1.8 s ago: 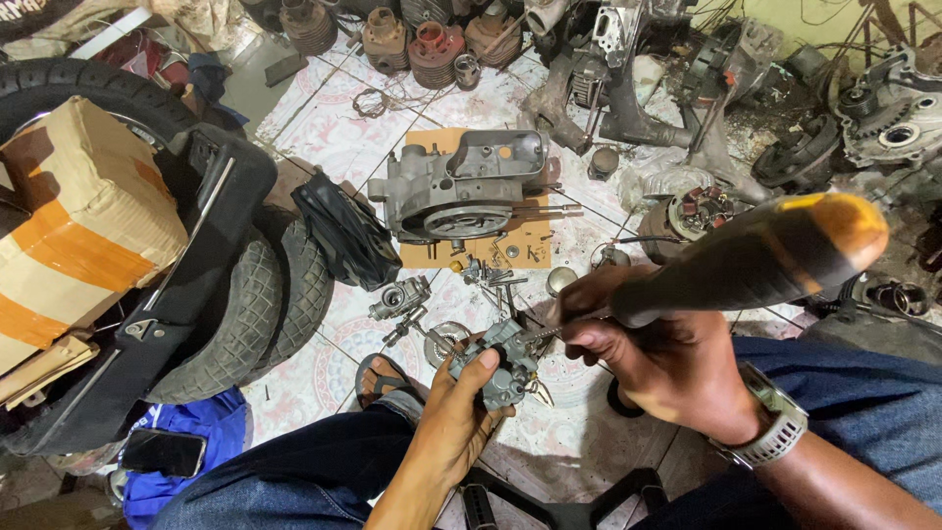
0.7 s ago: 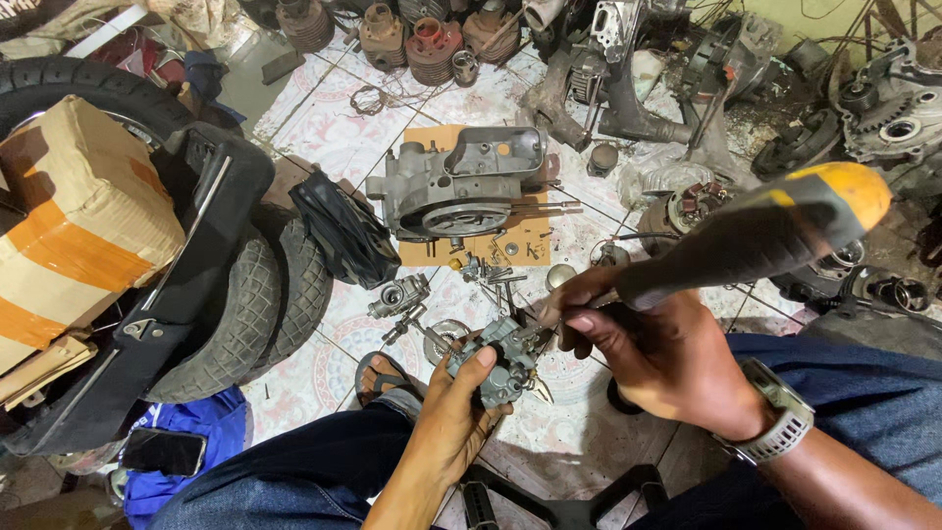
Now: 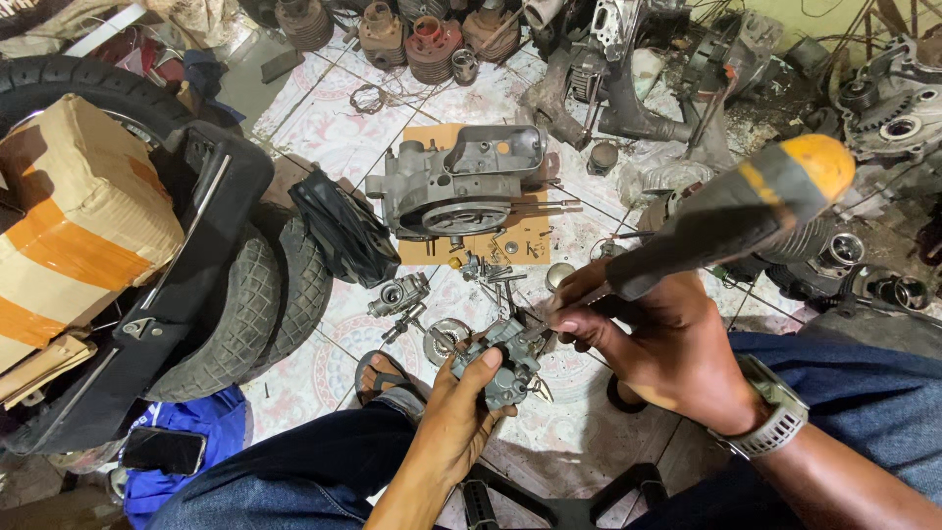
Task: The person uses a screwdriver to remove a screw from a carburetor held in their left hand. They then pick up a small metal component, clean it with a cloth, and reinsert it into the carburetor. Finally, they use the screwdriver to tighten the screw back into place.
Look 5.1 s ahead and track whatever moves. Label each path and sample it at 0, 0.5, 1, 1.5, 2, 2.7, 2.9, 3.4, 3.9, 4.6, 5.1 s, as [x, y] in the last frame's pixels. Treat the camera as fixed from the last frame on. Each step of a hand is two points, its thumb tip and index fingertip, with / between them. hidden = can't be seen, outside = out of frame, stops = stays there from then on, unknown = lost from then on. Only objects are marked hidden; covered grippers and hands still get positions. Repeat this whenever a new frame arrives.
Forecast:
black and orange screwdriver: [674, 247] [670, 245] [683, 256] [680, 259] [676, 253] [674, 249] [681, 260] [674, 268] [670, 252] [673, 258] [674, 280]
left hand: [496, 353]/[486, 344] [494, 351]/[484, 346] [493, 351]/[490, 342] [492, 351]/[488, 342] [493, 351]/[489, 344] [493, 350]/[462, 343] [493, 351]/[458, 347] [493, 351]/[485, 343] [494, 353]/[487, 339] stops
right hand: [558, 327]/[562, 310] [554, 324]/[560, 314] [554, 324]/[554, 300] [552, 324]/[562, 311] [549, 324]/[561, 308] [557, 318]/[561, 311] [553, 324]/[557, 320] [552, 323]/[562, 317] [555, 323]/[563, 306] [561, 333]/[617, 243] [618, 324]/[600, 275]

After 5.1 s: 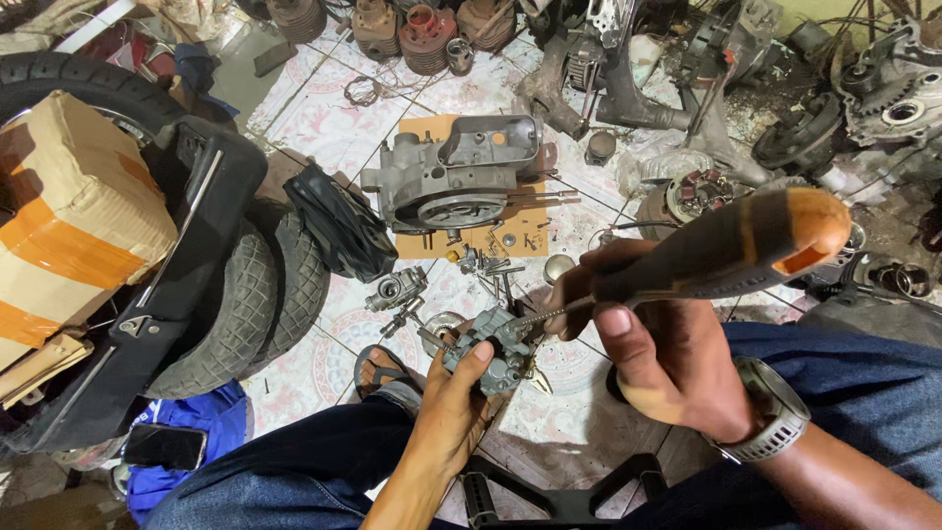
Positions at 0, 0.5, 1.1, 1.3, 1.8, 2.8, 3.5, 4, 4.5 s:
grey metal carburetor: [493, 347] [492, 347] [490, 346] [490, 346] [490, 346] [496, 347] [507, 360] stops
black and orange screwdriver: [665, 271] [669, 271] [666, 268] [667, 270] [674, 276] [638, 314] [684, 380] [687, 353] [679, 384]
left hand: [485, 346]/[480, 327] [486, 346]/[484, 326] [483, 344]/[478, 326] [482, 345]/[477, 322] [483, 347]/[482, 324] [488, 349]/[446, 351] [507, 361]/[495, 338] [508, 356]/[492, 335] [508, 356]/[499, 328]
right hand: [608, 316]/[590, 267] [616, 311]/[590, 268] [638, 310]/[595, 254] [635, 305]/[598, 257] [638, 315]/[615, 262] [663, 360]/[765, 268] [739, 379]/[763, 366] [769, 312]/[791, 303] [846, 450]/[799, 399]

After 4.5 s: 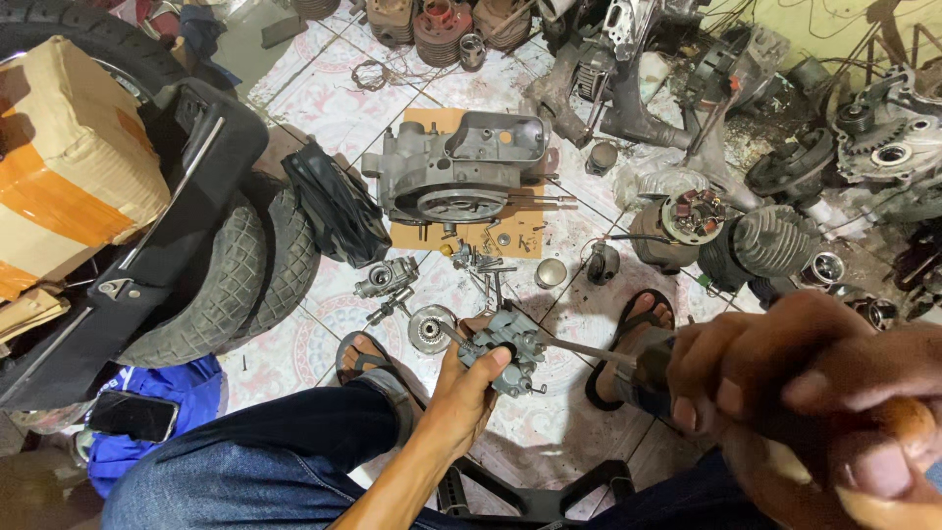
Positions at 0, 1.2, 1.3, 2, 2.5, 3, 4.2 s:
black and orange screwdriver: [699, 383] [685, 384] [688, 390] [686, 370] [688, 386] [699, 392] [698, 354]
left hand: [504, 352]/[495, 324] [502, 349]/[497, 322] [505, 355]/[500, 329] [507, 352]/[490, 330] [511, 357]/[507, 338] [515, 361]/[514, 343] [502, 349]/[494, 328]
right hand: [862, 453]/[815, 404] [813, 461]/[769, 426] [828, 466]/[793, 446] [886, 401]/[852, 346] [814, 446]/[821, 383] [856, 453]/[804, 447] [828, 402]/[822, 323]

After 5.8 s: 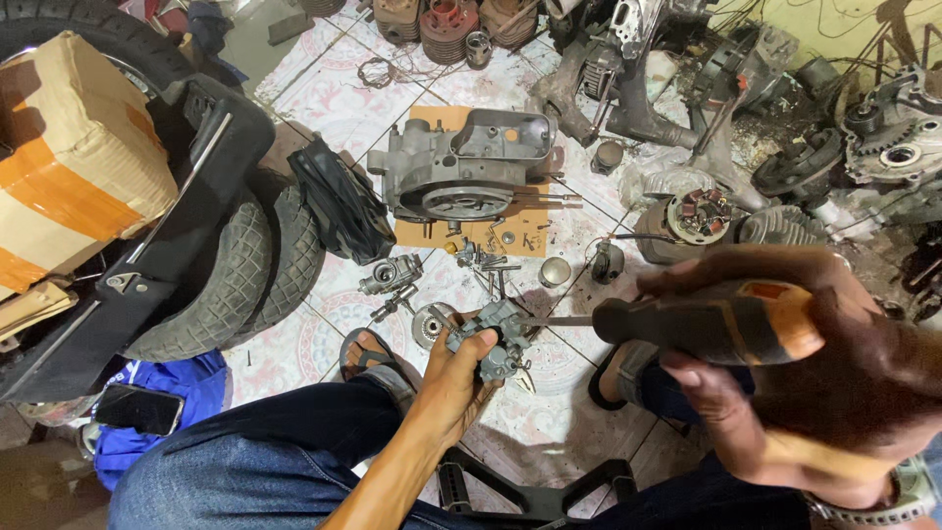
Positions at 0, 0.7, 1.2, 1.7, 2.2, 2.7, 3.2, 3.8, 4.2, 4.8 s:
grey metal carburetor: [493, 339] [501, 346] [495, 340] [483, 329] [472, 327] [459, 318] [453, 304] [469, 299] [480, 212] [507, 71]
black and orange screwdriver: [658, 322] [672, 335] [675, 338] [664, 312] [616, 257] hidden hidden [518, 402] [518, 402] hidden
left hand: [492, 335]/[482, 324] [500, 342]/[489, 329] [493, 337]/[483, 322] [488, 326]/[446, 315] [512, 355]/[442, 288] [504, 352]/[428, 277] [495, 331]/[424, 270] [508, 328]/[442, 252] [495, 248]/[453, 154] [515, 99]/[496, 12]
right hand: [688, 368]/[741, 272] [692, 377]/[755, 317] [700, 364]/[795, 327] [694, 350]/[805, 290] [631, 225]/[668, 165] [491, 308]/[492, 289] [472, 366]/[482, 350] [486, 358]/[484, 361] [537, 168]/[515, 145] [526, 114]/[512, 34]

